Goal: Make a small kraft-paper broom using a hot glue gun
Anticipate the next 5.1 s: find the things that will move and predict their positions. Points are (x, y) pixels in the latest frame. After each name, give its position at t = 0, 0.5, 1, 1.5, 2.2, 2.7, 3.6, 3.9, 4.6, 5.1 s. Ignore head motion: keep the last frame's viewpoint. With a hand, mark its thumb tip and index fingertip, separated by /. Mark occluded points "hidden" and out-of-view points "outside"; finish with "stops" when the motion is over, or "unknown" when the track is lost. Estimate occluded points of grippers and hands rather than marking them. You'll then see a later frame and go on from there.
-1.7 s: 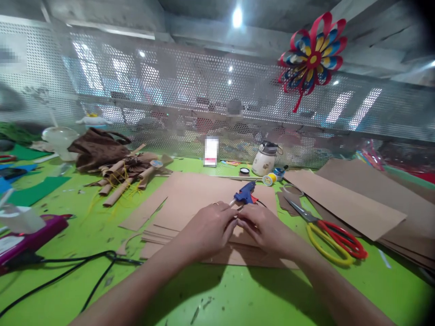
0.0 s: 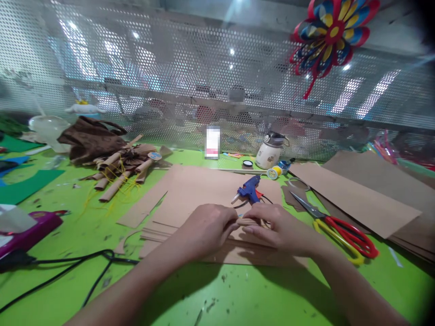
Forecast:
pleated kraft paper strip: (240, 222) (241, 222) (240, 223) (242, 222) (242, 223) (240, 222) (239, 220) (238, 219) (218, 192) (203, 197)
yellow string: hidden hidden (241, 220) (242, 219) (243, 220) (242, 220) (248, 222) (238, 235) (236, 210) (243, 203)
left hand: (236, 224)/(232, 229) (242, 225)/(240, 226) (241, 225)/(233, 232) (242, 224)/(238, 228) (243, 224)/(240, 229) (242, 224)/(236, 229) (241, 222)/(235, 226) (242, 223)/(241, 222) (226, 196)/(226, 205) (213, 183)/(220, 186)
right hand: (247, 228)/(244, 229) (245, 222)/(244, 230) (248, 227)/(244, 231) (245, 224)/(247, 232) (246, 224)/(248, 232) (245, 224)/(245, 230) (247, 236)/(237, 221) (244, 222)/(246, 232) (260, 205)/(255, 206) (279, 195)/(272, 203)

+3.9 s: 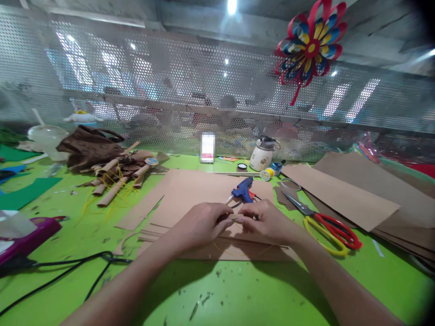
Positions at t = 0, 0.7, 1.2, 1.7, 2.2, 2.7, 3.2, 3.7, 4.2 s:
pleated kraft paper strip: (231, 217) (211, 192) (197, 197) (155, 135) (194, 187) (220, 221) (220, 203) (210, 193) (209, 209)
yellow string: (231, 232) (228, 208) (234, 201) (227, 162) (197, 89) (271, 226) (260, 219) (233, 214) (256, 224)
left hand: (234, 220)/(234, 220) (218, 195)/(219, 204) (206, 184)/(212, 186) (173, 144)/(177, 141) unknown
right hand: (236, 219)/(239, 229) (249, 203)/(246, 204) (265, 192)/(260, 201) (268, 208)/(262, 214) (285, 219)/(266, 223) (317, 246)/(308, 242) (282, 226)/(278, 231) (254, 252)/(240, 229) (298, 233)/(285, 240)

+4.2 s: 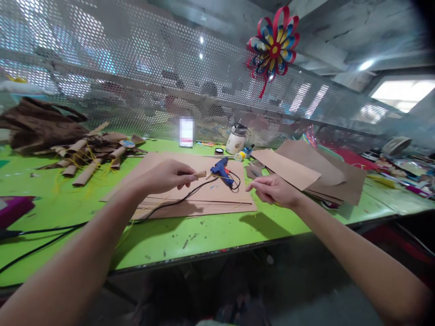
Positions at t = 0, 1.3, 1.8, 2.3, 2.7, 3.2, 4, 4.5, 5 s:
pleated kraft paper strip: (192, 177) (219, 209) (213, 197) (215, 199) (213, 200) (214, 198) (203, 181) (192, 177) (206, 198)
yellow string: (228, 184) (253, 209) (260, 202) (234, 198) (231, 198) (230, 195) (220, 190) (239, 189) (239, 196)
left hand: (198, 179)/(196, 183) (228, 210)/(232, 213) (218, 201)/(226, 200) (219, 203)/(226, 202) (216, 203)/(223, 203) (217, 202)/(222, 203) (208, 185)/(212, 184) (198, 181)/(199, 182) (214, 203)/(203, 209)
right hand: (253, 185)/(247, 193) (280, 207)/(280, 219) (298, 203)/(300, 220) (246, 200)/(242, 200) (237, 203)/(241, 211) (254, 192)/(251, 205) (237, 194)/(233, 200) (277, 198)/(272, 205) (287, 183)/(291, 189)

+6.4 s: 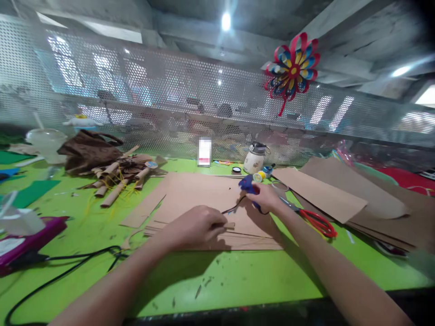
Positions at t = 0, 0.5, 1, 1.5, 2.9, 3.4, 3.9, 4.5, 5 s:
pleated kraft paper strip: (223, 225) (217, 208) (218, 206) (220, 211) (220, 213) (221, 214) (219, 214) (192, 216) (214, 220)
yellow string: (243, 242) (236, 224) (233, 213) (234, 214) (237, 221) (236, 222) (237, 223) (227, 231) (230, 225)
blue hot glue gun: (249, 187) (273, 176) (272, 201) (271, 205) (266, 210) (265, 212) (267, 210) (269, 207) (258, 210)
left hand: (227, 228)/(223, 235) (222, 209)/(224, 212) (218, 209)/(219, 208) (220, 213)/(220, 211) (221, 219)/(220, 212) (220, 218)/(220, 212) (218, 217)/(215, 216) (218, 231)/(215, 232) (220, 220)/(210, 224)
right hand: (248, 195)/(248, 192) (270, 179)/(263, 183) (272, 210)/(264, 218) (271, 216)/(263, 215) (267, 220)/(263, 222) (265, 222)/(260, 219) unknown

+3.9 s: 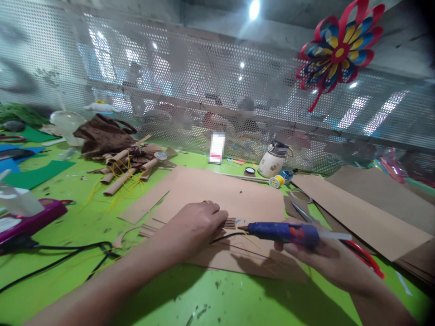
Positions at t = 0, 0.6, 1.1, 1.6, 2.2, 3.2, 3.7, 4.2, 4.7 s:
pleated kraft paper strip: (226, 224) (194, 220) (220, 229) (221, 222) (222, 221) (216, 212) (218, 217) (221, 219) (225, 225)
yellow string: (247, 239) (233, 245) (237, 240) (244, 236) (245, 241) (240, 232) (243, 235) stops
blue hot glue gun: (289, 229) (292, 225) (278, 230) (278, 221) (279, 217) (274, 218) (277, 214) (280, 213) (281, 212)
left hand: (225, 228)/(220, 224) (223, 243)/(219, 245) (226, 231)/(214, 233) (224, 228)/(215, 229) (222, 223)/(219, 225) (220, 219)/(219, 217) (218, 221)/(214, 228) (225, 225)/(217, 228) (228, 233)/(217, 234)

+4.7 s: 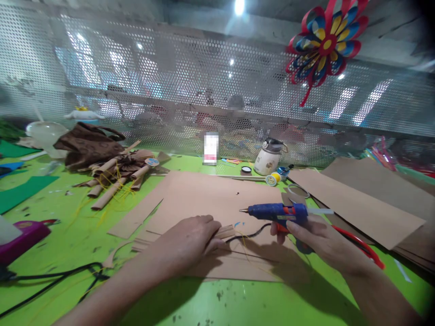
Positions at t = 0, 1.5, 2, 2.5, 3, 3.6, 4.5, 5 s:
pleated kraft paper strip: (223, 233) (217, 220) (218, 223) (218, 223) (219, 223) (219, 225) (223, 225) (224, 226)
blue hot glue gun: (280, 214) (280, 221) (270, 227) (269, 228) (265, 230) (266, 229) (277, 223) (276, 224)
left hand: (227, 241)/(216, 243) (215, 226)/(218, 219) (220, 229)/(217, 229) (222, 233)/(212, 235) (222, 233)/(215, 233) (224, 233)/(217, 233) (221, 233)/(223, 223) (220, 230)/(221, 224)
right hand: (286, 224)/(276, 235) (287, 233)/(276, 244) (277, 240)/(270, 249) (275, 241)/(269, 250) (271, 242)/(269, 248) (272, 244)/(271, 252) (283, 236)/(282, 250) (282, 240)/(281, 249)

